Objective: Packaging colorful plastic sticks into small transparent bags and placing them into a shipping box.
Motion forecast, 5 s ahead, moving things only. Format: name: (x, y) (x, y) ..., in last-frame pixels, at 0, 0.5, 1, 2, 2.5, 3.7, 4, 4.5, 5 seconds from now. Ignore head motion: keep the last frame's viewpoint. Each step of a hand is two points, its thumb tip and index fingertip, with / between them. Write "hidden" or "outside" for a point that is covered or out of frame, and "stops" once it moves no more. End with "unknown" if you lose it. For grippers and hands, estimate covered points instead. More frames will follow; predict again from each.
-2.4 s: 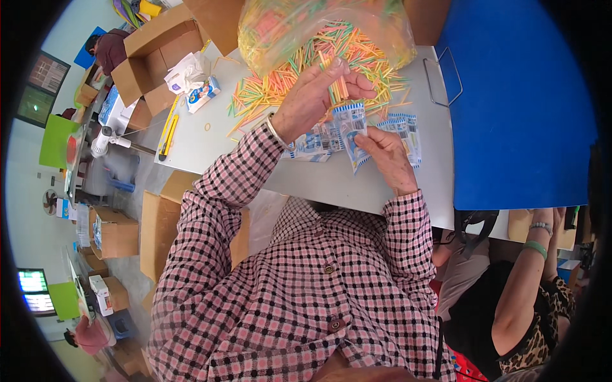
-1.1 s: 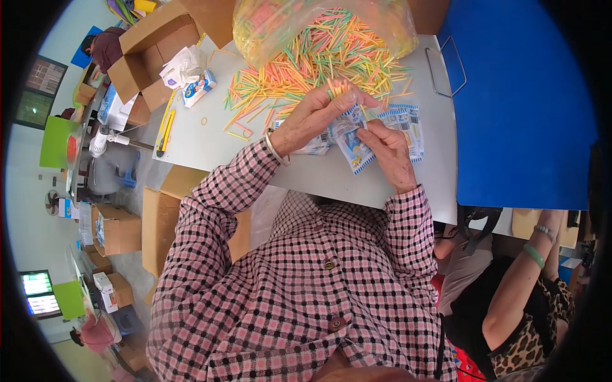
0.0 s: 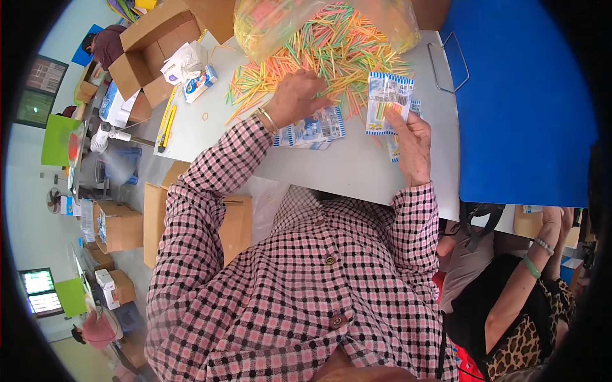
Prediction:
small clear bag with blue print: (388, 103) (389, 104) (384, 106) (362, 121) (364, 117) (382, 117) (388, 123) (391, 127) (408, 129)
bunch of colorful plastic sticks: (386, 111) (388, 111) (384, 113) (363, 128) (365, 125) (383, 125) (388, 130) (390, 135) (407, 134)
left hand: (326, 99)/(326, 87) (322, 83)/(318, 81) (322, 82)/(316, 82) (328, 87)/(318, 88) (352, 94)/(359, 85) (376, 113)/(387, 87) (384, 117)/(394, 94) (390, 126)/(401, 99) (360, 105)/(367, 87)
right hand: (390, 113)/(382, 105) (390, 111)/(382, 106) (385, 112)/(377, 109) (367, 124)/(356, 127) (368, 124)/(356, 122) (378, 128)/(372, 121) (383, 132)/(378, 125) (389, 134)/(383, 130) (410, 132)/(408, 125)

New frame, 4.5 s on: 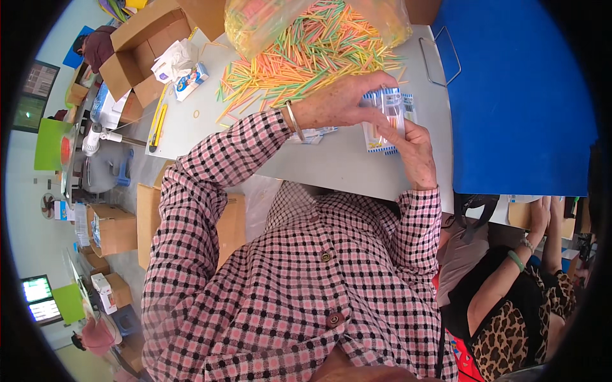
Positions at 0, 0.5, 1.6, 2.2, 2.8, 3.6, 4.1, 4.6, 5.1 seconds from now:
small clear bag with blue print: (383, 120) (401, 122) (398, 136) stops
small clear bag with blue print: hidden (315, 121) (333, 119) (336, 135) (410, 108) (409, 112) (408, 112) (403, 112) (406, 100)
bunch of colorful plastic sticks: (382, 128) (400, 127) (400, 124) (400, 124) hidden hidden hidden hidden hidden
left hand: (383, 120)/(393, 93) (351, 99)/(359, 80) (323, 107)/(320, 95) (323, 119)/(325, 112) (343, 93)/(358, 86) (341, 97)/(350, 93) (344, 89)/(345, 67) (344, 69)/(343, 63) (342, 66)/(338, 54)
right hand: (381, 128)/(376, 124) (403, 125)/(400, 119) (327, 128)/(327, 122) (339, 131)/(352, 138) (414, 115)/(412, 126) (415, 116)/(418, 135) (414, 118)/(416, 135) (409, 117)/(409, 132) (410, 105)/(402, 103)

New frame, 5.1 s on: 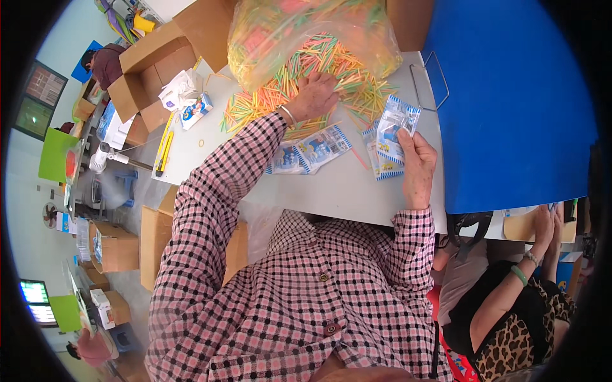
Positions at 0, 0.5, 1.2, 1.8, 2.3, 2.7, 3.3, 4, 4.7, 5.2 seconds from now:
small clear bag with blue print: (396, 129) (352, 60) (321, 68) (352, 100) (348, 130) (345, 140) (343, 146) (339, 133) (345, 125) (352, 126)
bunch of colorful plastic sticks: hidden hidden (315, 111) (307, 76) (325, 75) (335, 88) (329, 95) (334, 119) (343, 131) (350, 133)
left hand: (337, 98)/(334, 86) (327, 101)/(329, 100) (329, 102)/(329, 113) (321, 77)/(327, 80) (335, 71)/(348, 84) (345, 83)/(361, 107) (338, 93)/(358, 109) (340, 119)/(346, 99) (347, 115)/(356, 90) (351, 119)/(358, 94)
right hand: (401, 133)/(393, 131) (352, 63)/(347, 60) (325, 68)/(317, 70) (356, 102)/(352, 100) (354, 129)/(345, 132) (350, 138)/(345, 147) (349, 144)/(342, 149) (349, 129)/(341, 128) (354, 125)/(342, 122) (354, 135)/(346, 131)

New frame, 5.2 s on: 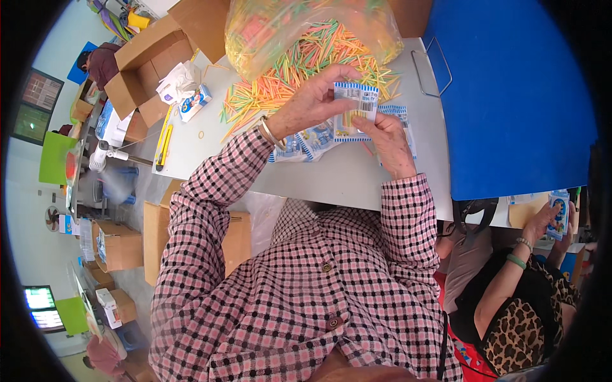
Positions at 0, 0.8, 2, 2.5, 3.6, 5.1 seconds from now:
small clear bag with blue print: (355, 112) (395, 125) stops
small clear bag with blue print: hidden (330, 133) (326, 130) (335, 129) (325, 144) (322, 148)
small clear bag with blue print: hidden hidden (319, 140) (306, 137) (305, 144) (305, 144)
bunch of colorful plastic sticks: (353, 118) (396, 131) stops
left hand: (353, 105)/(360, 80) (324, 134)/(321, 121) (314, 122)/(312, 102) (298, 127)/(291, 103) (350, 102)/(363, 75) (356, 74)/(353, 71)
right hand: (356, 121)/(348, 117) (399, 125)/(414, 110) (331, 128)/(332, 134) (339, 125)/(349, 139) (330, 140)/(337, 148) (326, 140)/(333, 144)

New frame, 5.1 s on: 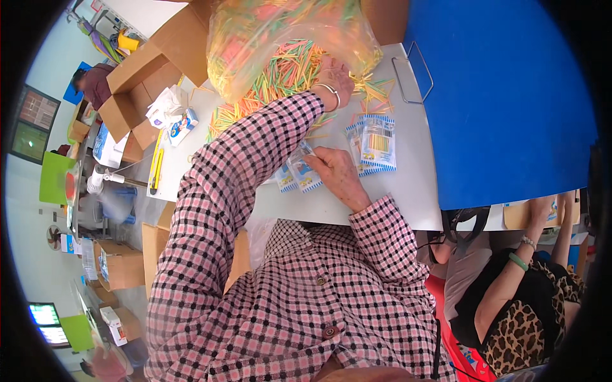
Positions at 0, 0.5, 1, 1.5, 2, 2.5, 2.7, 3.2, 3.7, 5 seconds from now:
small clear bag with blue print: (304, 167) (304, 160) (343, 107) (340, 118) (323, 132) (317, 144) (315, 147) (315, 146) (311, 136) (318, 129)
bunch of colorful plastic sticks: hidden hidden (303, 58) (308, 93) (301, 67) (292, 83) (296, 89) (297, 96) (301, 102) (318, 138)
left hand: (337, 88)/(335, 85) (330, 85)/(322, 77) (309, 70)/(310, 78) (313, 79)/(322, 87) (308, 79)/(312, 88) (300, 73)/(315, 83) (304, 81)/(321, 96) (308, 104)/(324, 107) (306, 102)/(320, 100) (323, 121)/(329, 99)
right hand: (308, 159)/(316, 162) (311, 155)/(317, 160) (345, 112)/(338, 108) (343, 116)/(339, 113) (327, 131)/(321, 132) (321, 140)/(315, 142) (319, 144)/(313, 146) (319, 144)/(312, 144) (321, 131)/(312, 129) (318, 141)/(313, 138)

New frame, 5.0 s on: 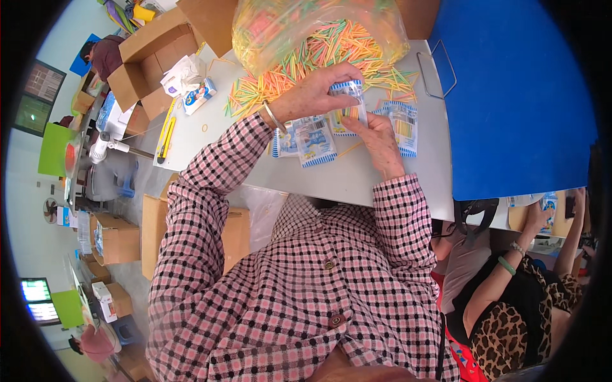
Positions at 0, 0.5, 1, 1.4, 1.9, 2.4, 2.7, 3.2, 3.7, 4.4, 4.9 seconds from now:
small clear bag with blue print: (347, 107) (407, 96) (408, 101) (393, 106) (369, 117) (370, 121) (371, 120) (370, 120) (373, 120) (386, 125) (392, 129)
bunch of colorful plastic sticks: (347, 116) (406, 103) (407, 106) (390, 112) (369, 124) (370, 130) (371, 129) (371, 129) (373, 129) (387, 132) (391, 138)
few yellow plastic sticks: hidden hidden (344, 83) (346, 83) (364, 70) (368, 85) (363, 84) (364, 89) (360, 92) hidden hidden
left hand: (353, 100)/(361, 80) (351, 145)/(360, 134) (340, 111)/(347, 105) (342, 88)/(347, 77) (364, 68)/(369, 58) (366, 78)/(371, 76) (358, 70)/(364, 70) (358, 77)/(365, 78) (354, 77)/(360, 79) (360, 101)/(370, 89) (306, 127)/(306, 112)
right hand: (346, 119)/(341, 115) (404, 105)/(397, 100) (410, 107)/(402, 101) (394, 113)/(385, 110) (376, 124)/(365, 121) (378, 125)/(368, 120) (380, 124)/(369, 120) (383, 122)/(371, 123) (384, 124)/(372, 127) (396, 126)/(385, 127) (398, 127)/(411, 116)

